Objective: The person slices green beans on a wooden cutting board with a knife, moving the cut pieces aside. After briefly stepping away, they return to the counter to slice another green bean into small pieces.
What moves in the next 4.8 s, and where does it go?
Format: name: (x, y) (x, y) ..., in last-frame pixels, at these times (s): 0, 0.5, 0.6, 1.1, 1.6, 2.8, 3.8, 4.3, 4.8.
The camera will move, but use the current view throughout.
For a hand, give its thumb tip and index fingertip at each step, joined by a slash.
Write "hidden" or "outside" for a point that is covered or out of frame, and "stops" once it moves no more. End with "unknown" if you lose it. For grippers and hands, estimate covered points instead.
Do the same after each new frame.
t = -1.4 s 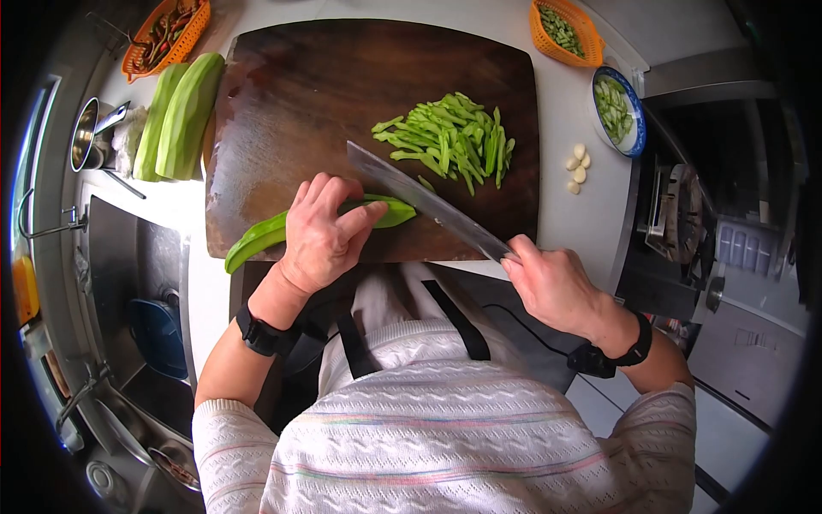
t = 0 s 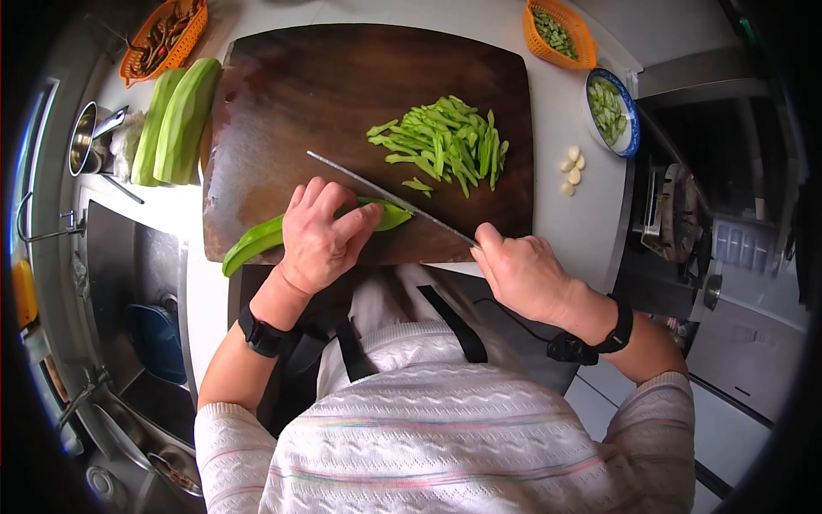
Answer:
steel kitchen knife: (398, 200) (402, 209) (389, 202) (398, 206) (392, 197) (385, 188) (388, 202) (394, 204) (379, 201)
right hand: (480, 254)/(491, 250) (489, 261)/(501, 258) (472, 255)/(488, 251) (490, 260)/(499, 257) (477, 255)/(491, 250) (462, 243)/(477, 237) (473, 253)/(487, 249) (481, 259)/(497, 255) (463, 250)/(475, 246)

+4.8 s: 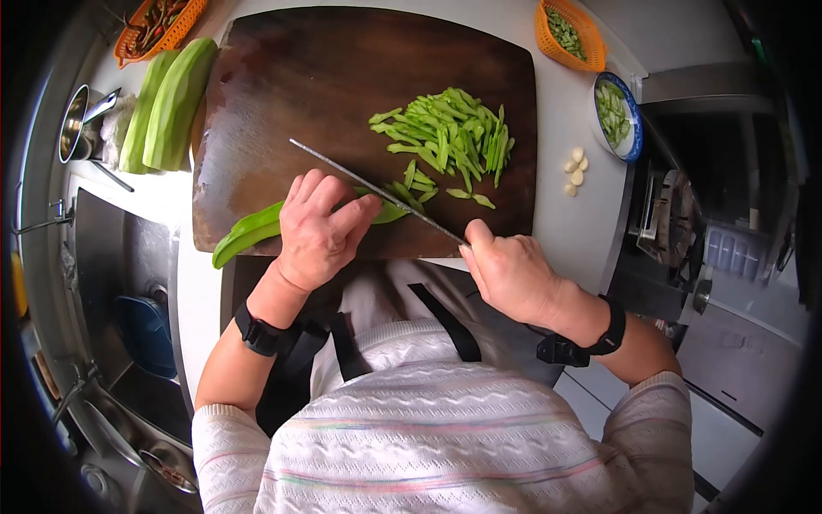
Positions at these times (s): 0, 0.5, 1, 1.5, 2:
steel kitchen knife: (384, 195) (390, 199) (388, 190) (382, 179) (360, 182)
right hand: (470, 249)/(483, 246) (465, 252)/(484, 248) (473, 250)/(491, 247) (460, 238)/(476, 235) (447, 237)/(461, 233)

